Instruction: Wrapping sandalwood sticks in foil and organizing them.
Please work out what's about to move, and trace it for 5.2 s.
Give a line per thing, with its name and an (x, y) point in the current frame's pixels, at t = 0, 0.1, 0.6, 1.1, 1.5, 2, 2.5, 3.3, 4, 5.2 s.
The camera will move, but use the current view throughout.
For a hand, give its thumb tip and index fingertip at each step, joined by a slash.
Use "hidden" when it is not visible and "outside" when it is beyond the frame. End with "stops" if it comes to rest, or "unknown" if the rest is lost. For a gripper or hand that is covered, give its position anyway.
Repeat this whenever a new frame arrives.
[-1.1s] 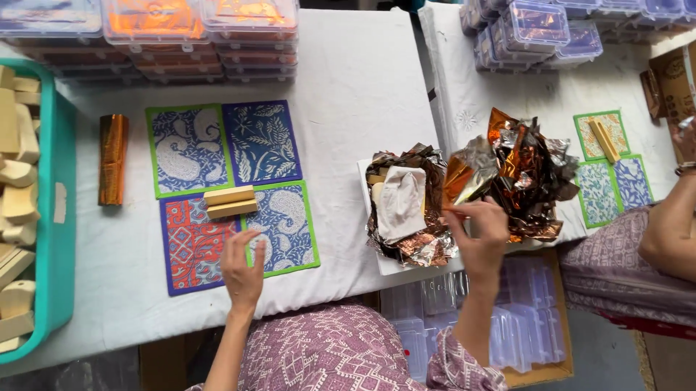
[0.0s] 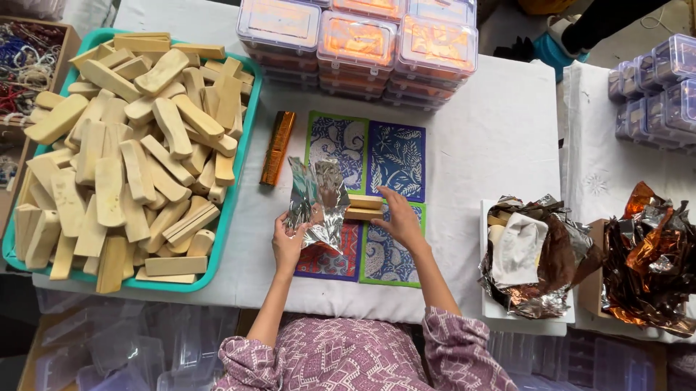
silver and copper foil sheet: (319, 203) (318, 205) (321, 187) (369, 192) (353, 189) (357, 189) (357, 189) (356, 191) (357, 190) (349, 200)
small bundle of sandalwood sticks: (363, 207) (360, 206) (382, 209) (371, 202) (361, 224) (355, 223) (355, 223) (360, 219) (362, 220) hidden
left hand: (303, 223)/(290, 212) (304, 225)/(287, 209) (320, 228)/(327, 198) (360, 242)/(357, 205) (344, 235)/(344, 193) (344, 234)/(346, 205) (346, 235)/(346, 206) (347, 242)/(343, 231) (348, 227)/(349, 214) (357, 232)/(354, 215)
right hand: (372, 221)/(378, 187) (364, 222)/(366, 185) (383, 222)/(390, 198) (370, 216)/(377, 196) (365, 238)/(366, 216) (359, 236)/(361, 212) (362, 234)/(365, 211) (367, 233)/(369, 209) (363, 237)/(366, 210) (367, 213)/(368, 212)

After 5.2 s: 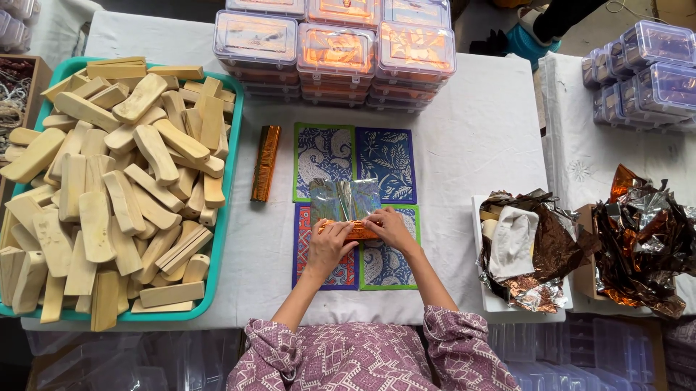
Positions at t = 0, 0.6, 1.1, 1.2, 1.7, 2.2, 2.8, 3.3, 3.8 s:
left hand: (356, 242)/(352, 225) (349, 243)/(349, 220) (344, 245)/(344, 219) (343, 245)/(345, 221) (343, 246)/(343, 222) (344, 246)/(342, 221) (342, 249)/(342, 224) (344, 248)/(337, 219) (336, 244)/(329, 224)
right hand: (364, 223)/(365, 221) (361, 244)/(360, 219) (356, 245)/(357, 217) (358, 224)/(360, 202) (372, 210)/(373, 199) (388, 214)/(395, 199) (383, 193)/(386, 184) (359, 247)/(358, 223) (355, 235)/(358, 218)

